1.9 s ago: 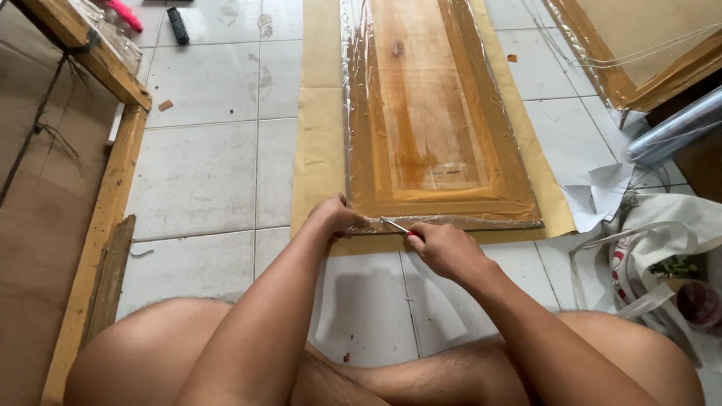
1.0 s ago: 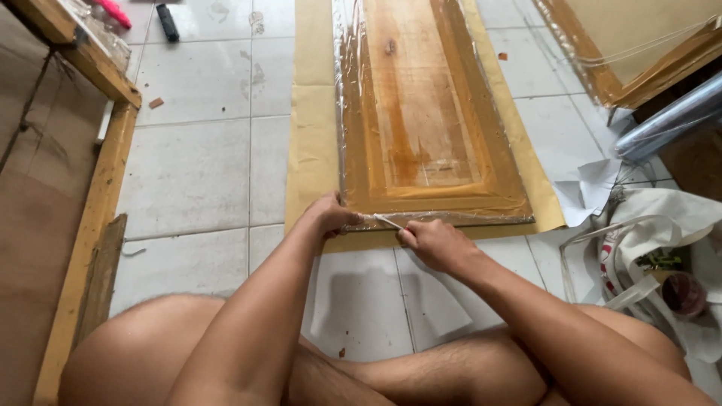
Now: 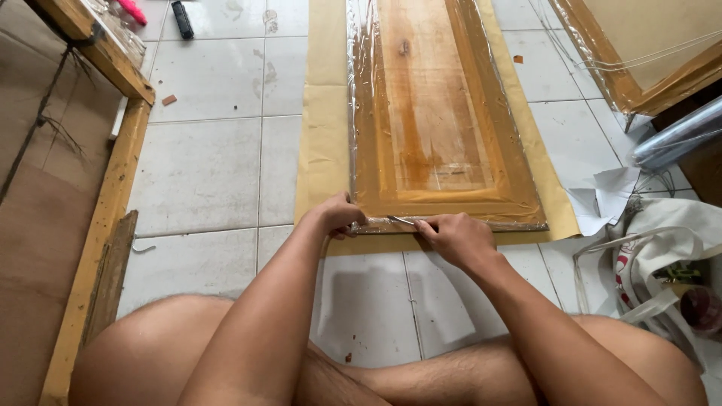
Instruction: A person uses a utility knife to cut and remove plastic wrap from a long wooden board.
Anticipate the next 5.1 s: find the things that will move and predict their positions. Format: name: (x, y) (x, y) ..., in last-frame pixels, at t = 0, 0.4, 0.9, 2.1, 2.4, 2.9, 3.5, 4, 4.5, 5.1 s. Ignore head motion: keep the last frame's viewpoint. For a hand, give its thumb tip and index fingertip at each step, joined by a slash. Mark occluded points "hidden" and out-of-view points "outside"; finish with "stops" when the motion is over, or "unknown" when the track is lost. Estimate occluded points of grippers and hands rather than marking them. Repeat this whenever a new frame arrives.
red-handled screwdriver: (421, 227) (416, 224) (409, 228) (398, 230) (398, 229) (399, 229) (405, 228) (408, 232) (403, 241) (459, 219)
left hand: (363, 222)/(354, 210) (364, 220)/(355, 208) (361, 224)/(356, 212) (366, 240)/(364, 214) (366, 239)/(364, 214) (366, 239)/(364, 214) (367, 242)/(364, 217) (364, 241)/(362, 219) (366, 239)/(364, 218) (353, 234)/(374, 217)
right hand: (420, 226)/(423, 235) (418, 223)/(418, 235) (414, 247)/(413, 236) (414, 243)/(400, 232) (413, 242)/(402, 234) (412, 239)/(399, 230) (414, 241)/(395, 216) (411, 241)/(410, 238) (406, 241)/(407, 258) (455, 221)/(453, 226)

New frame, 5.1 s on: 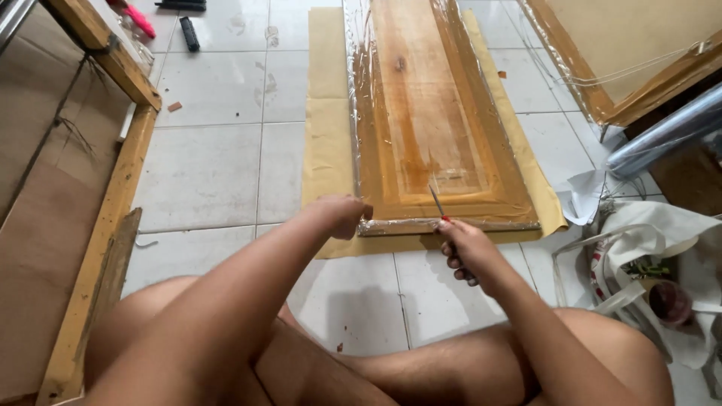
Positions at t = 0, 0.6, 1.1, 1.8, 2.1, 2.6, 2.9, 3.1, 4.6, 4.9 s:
red-handled screwdriver: (446, 220) (432, 211) (427, 212) stops
left hand: (346, 234)/(366, 219) (357, 218)/(359, 219) (360, 219)/(359, 218) (363, 221)/(364, 225) (358, 212)/(361, 212) (385, 240)/(384, 247) (385, 224)/(385, 223) (388, 227)/(389, 223) (393, 225)/(389, 221) (381, 221)/(379, 219)
right hand: (441, 221)/(440, 227) (424, 228)/(428, 221) stops

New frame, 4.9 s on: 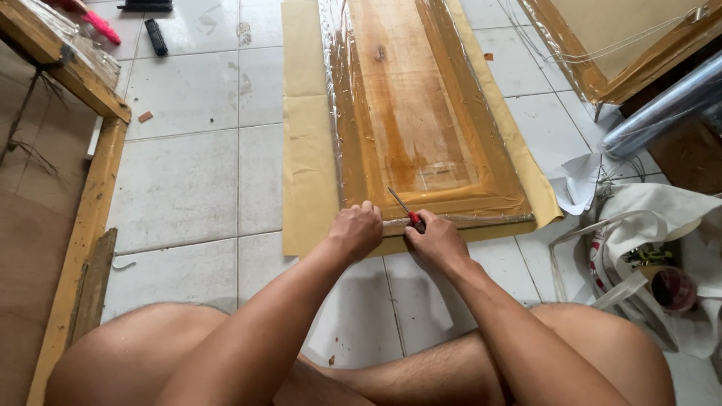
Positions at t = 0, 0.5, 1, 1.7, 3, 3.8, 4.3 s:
left hand: (369, 224)/(366, 222) (362, 212)/(358, 205) (369, 222)/(367, 225) (364, 225)/(365, 218) (368, 226)/(367, 225) (378, 233)/(382, 230) (371, 221)/(368, 223)

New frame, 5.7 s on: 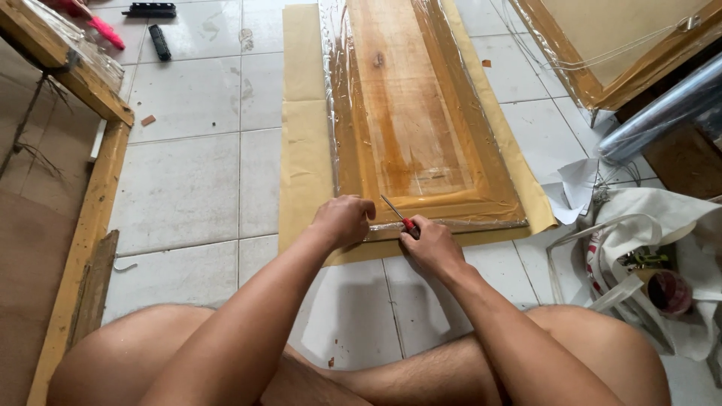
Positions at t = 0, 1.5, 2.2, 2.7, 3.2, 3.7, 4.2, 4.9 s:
red-handled screwdriver: (407, 223) (396, 212) (387, 220) (400, 212) (391, 217) (393, 214) stops
left hand: (362, 218)/(370, 220) (367, 222)/(357, 195) stops
right hand: (405, 237)/(407, 232) (394, 233)/(400, 234) (385, 236)/(391, 235) (401, 224)/(406, 224) (392, 230)/(403, 234) (389, 228)/(402, 233) (399, 233)/(406, 237) (397, 227)/(403, 216)

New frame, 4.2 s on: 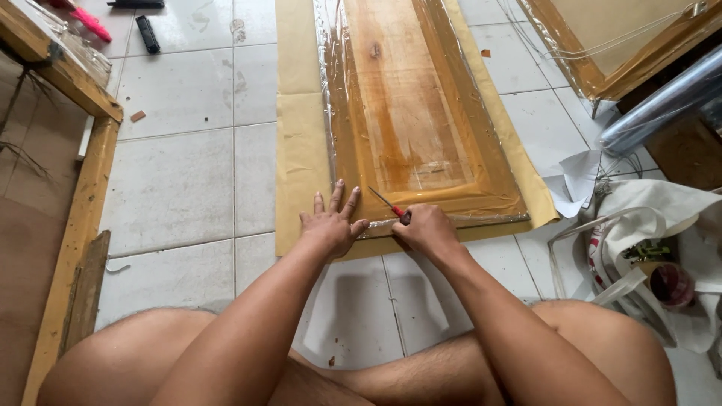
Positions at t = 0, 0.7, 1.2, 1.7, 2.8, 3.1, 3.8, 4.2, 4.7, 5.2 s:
red-handled screwdriver: (397, 211) (397, 208) (397, 209) (397, 213) (416, 207) (416, 204) (419, 199) (416, 206) (427, 195) (411, 202)
right hand: (399, 230)/(405, 235) (397, 225)/(402, 214) (397, 222)/(403, 221) (393, 225)/(403, 229) (418, 222)/(416, 215) (416, 220)/(418, 217) (417, 213)/(420, 215) (417, 221)/(421, 224) (425, 210)/(427, 208) (411, 216)/(414, 215)

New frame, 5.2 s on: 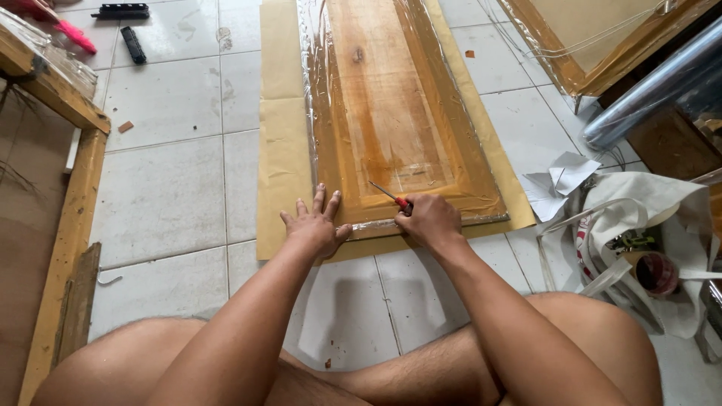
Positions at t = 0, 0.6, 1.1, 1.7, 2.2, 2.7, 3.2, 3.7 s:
red-handled screwdriver: (400, 202) (416, 195) (426, 204) (407, 206) (414, 202) (415, 206) (419, 196) (407, 208)
left hand: (348, 225)/(336, 196) (347, 226)/(336, 195) (352, 226)/(332, 192) (346, 223)/(323, 191) (346, 224)/(323, 192) (347, 224)/(324, 192) (348, 223)/(324, 192) (361, 225)/(359, 214)
right hand: (401, 216)/(404, 215) (413, 209)/(415, 210) (425, 220)/(426, 217) (410, 216)/(410, 213) (413, 215)/(423, 216) (416, 222)/(418, 218) (419, 210)/(421, 207) (402, 218)/(414, 222)

